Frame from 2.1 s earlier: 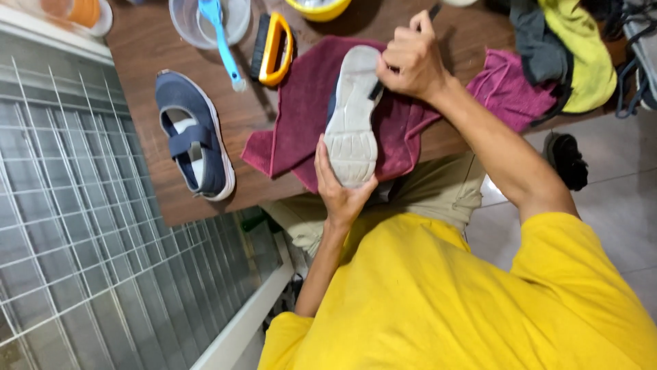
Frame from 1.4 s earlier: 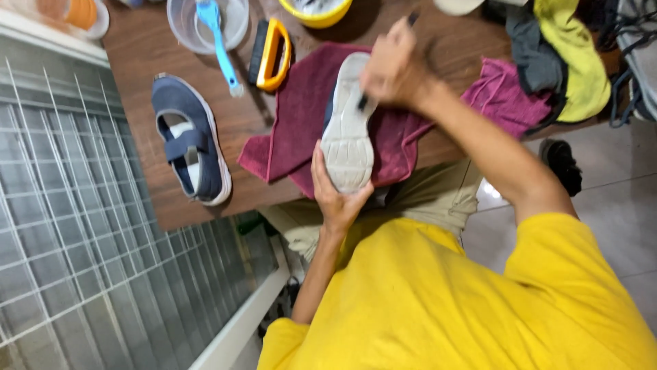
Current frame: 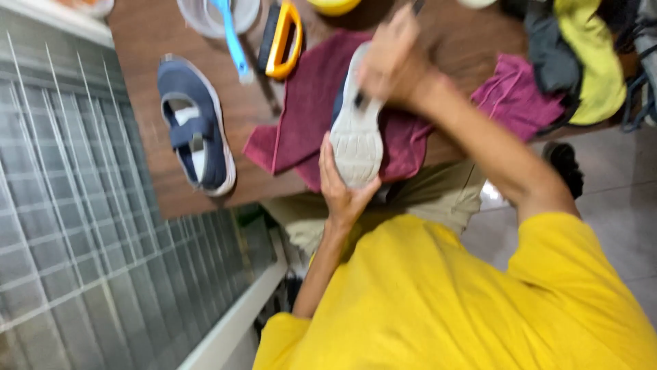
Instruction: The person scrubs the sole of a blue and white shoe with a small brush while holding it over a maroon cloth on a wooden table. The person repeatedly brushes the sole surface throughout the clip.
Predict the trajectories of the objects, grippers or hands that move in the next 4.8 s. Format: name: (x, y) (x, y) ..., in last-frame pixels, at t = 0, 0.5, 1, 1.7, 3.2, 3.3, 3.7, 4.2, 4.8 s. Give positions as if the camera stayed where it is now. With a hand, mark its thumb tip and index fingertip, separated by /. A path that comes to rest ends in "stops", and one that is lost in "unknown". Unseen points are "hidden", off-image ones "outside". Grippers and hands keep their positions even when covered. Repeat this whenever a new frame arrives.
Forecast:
blue shoe with white sole: (357, 116) (356, 110) (359, 108) (360, 114) (365, 109) (366, 112) stops
small black brush: (389, 53) (378, 70) (400, 62) (418, 53) hidden (384, 19) (406, 53) (412, 51) (395, 71)
left hand: (374, 165)/(326, 141) (373, 164)/(325, 136) (376, 165)/(327, 139) (373, 167)/(326, 142) (380, 161)/(327, 124) (387, 162)/(331, 124) (387, 150)/(336, 124) (390, 149)/(339, 125) (391, 150)/(341, 126)
right hand: (360, 59)/(378, 68) (351, 82)/(369, 90) (370, 73)/(387, 86) (386, 68)/(401, 80) unknown

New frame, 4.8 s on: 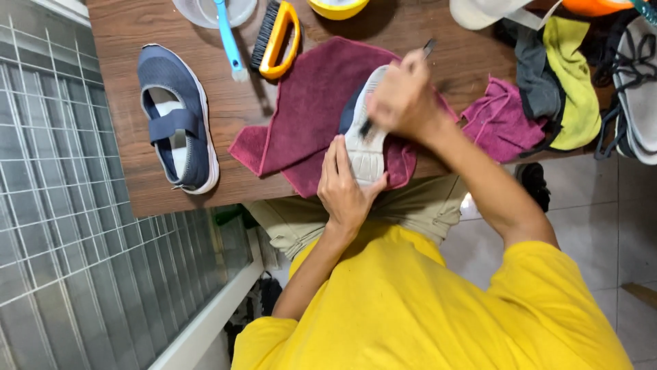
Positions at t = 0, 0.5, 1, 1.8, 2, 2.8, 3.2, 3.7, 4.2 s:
small black brush: (396, 88) (397, 78) (394, 65) (399, 57) (398, 66) (400, 52) (386, 79) (389, 84) (383, 85)
right hand: (380, 79)/(392, 92) (375, 77)/(388, 88) (367, 69)/(386, 83) (367, 65)/(386, 82) (367, 67)/(384, 81) (370, 56)/(387, 71) (364, 72)/(384, 83) (367, 72)/(384, 88) (368, 76)/(386, 93)

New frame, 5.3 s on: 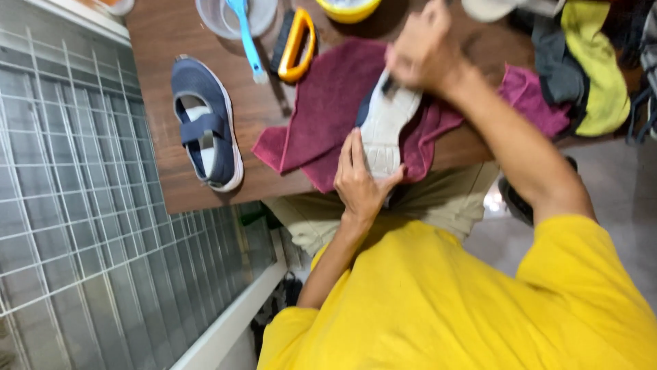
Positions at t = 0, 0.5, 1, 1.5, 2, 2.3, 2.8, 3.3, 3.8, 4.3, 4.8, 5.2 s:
small black brush: (417, 43) (417, 44) (412, 52) (412, 56) (413, 53) (424, 44) (432, 44) (433, 48) (425, 46) (425, 39) (424, 54) (402, 83)
right hand: (386, 52)/(405, 68) (386, 55)/(402, 69) (384, 59)/(401, 72) (384, 61)/(403, 70) (385, 56)/(403, 69) (391, 52)/(407, 69) (397, 58)/(413, 70) (398, 59)/(412, 76) (392, 61)/(408, 76) (393, 53)/(412, 69) (393, 61)/(407, 76) (387, 79)/(398, 93)

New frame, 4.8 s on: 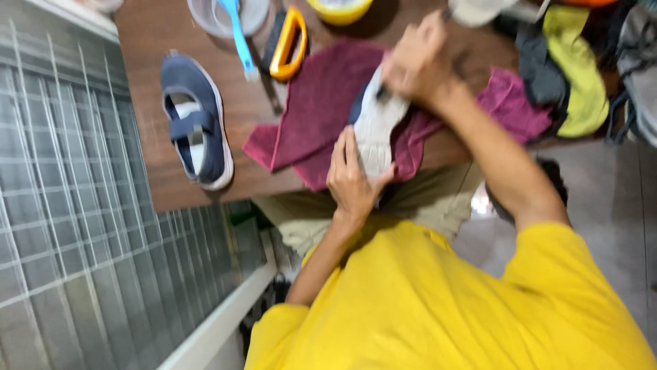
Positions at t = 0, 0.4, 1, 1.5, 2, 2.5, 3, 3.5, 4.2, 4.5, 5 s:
blue shoe with white sole: (378, 115) (374, 123) (377, 120) (368, 140) (363, 144) (363, 145) (365, 145) (366, 145) (364, 145) (367, 146) (375, 134)
small black brush: (415, 53) (394, 82) (418, 66) (398, 89) (386, 70) (384, 71) (388, 72) (388, 78) (382, 94) (389, 87) (437, 87)
left hand: (396, 159)/(350, 129) (396, 158)/(349, 128) (397, 157)/(351, 128) (341, 185)/(344, 116) (335, 175)/(346, 117) (336, 179)/(346, 121) (337, 177)/(347, 120) (338, 176)/(348, 118) (340, 178)/(348, 119) (341, 180)/(348, 119) (370, 187)/(343, 132)
right hand: (385, 60)/(399, 75) (379, 78)/(389, 92) (392, 63)/(404, 81) (369, 103)/(388, 111) (360, 84)/(381, 93) (361, 85)/(383, 96) (364, 85)/(382, 94) (362, 89)/(381, 95) (368, 89)/(387, 102) (370, 82)/(389, 96) (410, 78)/(414, 100)

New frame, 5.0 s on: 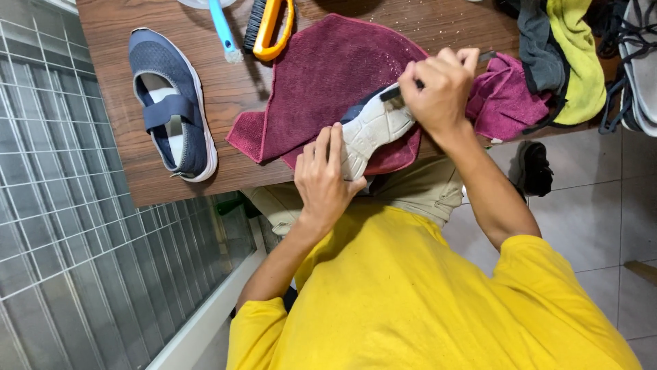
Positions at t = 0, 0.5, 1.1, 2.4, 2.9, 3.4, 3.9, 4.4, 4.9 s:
blue shoe with white sole: (371, 126) (373, 126) (365, 126) (344, 131) (337, 129) (333, 125) (339, 114) (342, 114) (349, 115)
small black brush: (437, 75) (439, 76) (412, 103) hidden hidden (406, 53) (398, 94) (392, 92) (398, 91)
left hand: (364, 182)/(336, 125) (383, 174)/(339, 131) (379, 178)/(338, 128) (347, 163)/(321, 105) (346, 153)/(343, 105) (351, 150)/(348, 97) (355, 140)/(350, 90) (359, 136)/(350, 90) (361, 137)/(352, 90)
right hand: (409, 65)/(412, 89) (411, 71)/(413, 95) (394, 89)/(400, 111) unknown

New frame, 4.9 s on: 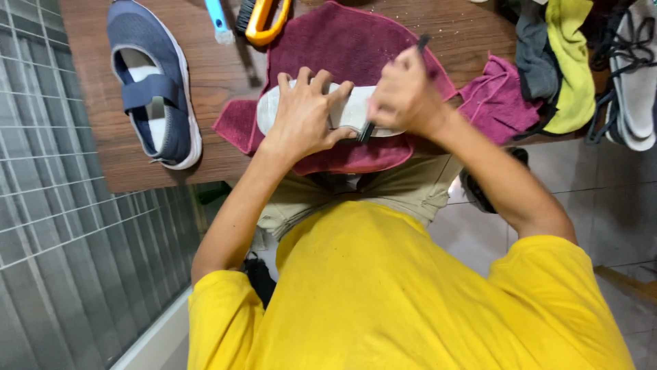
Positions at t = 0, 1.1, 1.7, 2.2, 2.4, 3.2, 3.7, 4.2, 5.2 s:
small black brush: (395, 88) (413, 58) (400, 84) (394, 89) (402, 82) (394, 91) (404, 87) (394, 94) (396, 92)
right hand: (379, 72)/(398, 71) (379, 72)/(391, 84) (385, 70)/(396, 88) (394, 64)/(400, 87) (374, 89)/(386, 100) (385, 82)/(399, 98) (395, 73)/(407, 95) (387, 80)/(397, 97) (387, 80)/(399, 98)

